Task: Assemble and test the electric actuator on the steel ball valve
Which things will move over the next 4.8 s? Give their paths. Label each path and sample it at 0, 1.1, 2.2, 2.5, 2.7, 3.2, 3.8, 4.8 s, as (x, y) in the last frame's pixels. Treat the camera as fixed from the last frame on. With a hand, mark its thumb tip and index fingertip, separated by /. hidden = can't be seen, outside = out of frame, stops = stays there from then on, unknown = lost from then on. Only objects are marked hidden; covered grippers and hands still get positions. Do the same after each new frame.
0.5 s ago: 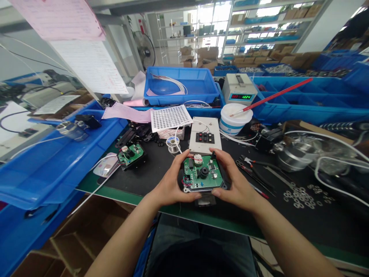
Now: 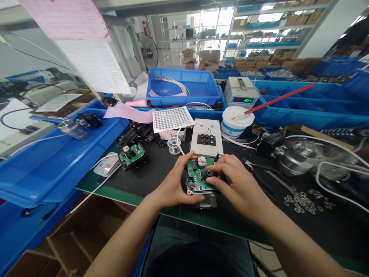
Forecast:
electric actuator on steel ball valve: (203, 178) (205, 180) (205, 183) (222, 210) (218, 203) (215, 191) stops
left hand: (203, 200)/(194, 152) (203, 197)/(195, 154) (199, 198)/(187, 158) (208, 205)/(192, 170) (209, 193)/(195, 172) (204, 182)/(197, 171) (201, 184)/(195, 171) unknown
right hand: (209, 174)/(207, 172) (224, 187)/(219, 153) (206, 196)/(213, 162) (220, 204)/(220, 174) (219, 193)/(218, 176) (220, 184)/(219, 173) (220, 185)/(220, 172) (307, 204)/(300, 201)

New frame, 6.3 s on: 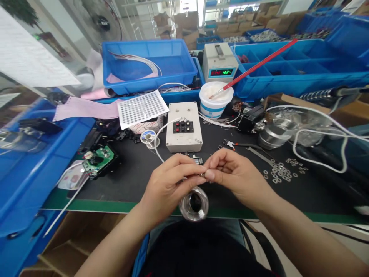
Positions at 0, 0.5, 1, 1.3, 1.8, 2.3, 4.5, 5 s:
small metal washer: (203, 175) (191, 167) (191, 170) (165, 174) (184, 184) hidden hidden hidden
small metal washer: (205, 174) (192, 167) (192, 171) (215, 166) (213, 186) hidden hidden hidden
left hand: (204, 178)/(208, 170) (196, 171)/(192, 167) (190, 172)/(188, 175) (164, 176)/(164, 176) (182, 187)/(184, 185) (181, 185)/(187, 182) unknown
right hand: (204, 174)/(212, 169) (194, 168)/(188, 166) (196, 169)/(194, 171) (215, 168)/(214, 167) (215, 187)/(213, 186) (216, 187)/(214, 190) (269, 173)/(266, 173) (264, 173)/(261, 173)

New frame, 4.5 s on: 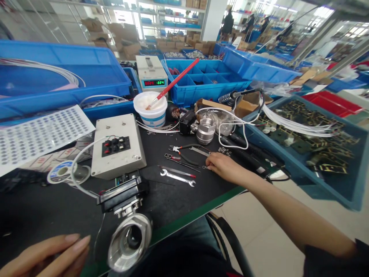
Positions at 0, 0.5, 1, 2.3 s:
small metal nut: (206, 166) (203, 168) outside (145, 207)
right hand: (210, 166)/(208, 168) (207, 168)/(205, 169) outside/(164, 264) (141, 206)/(150, 205)

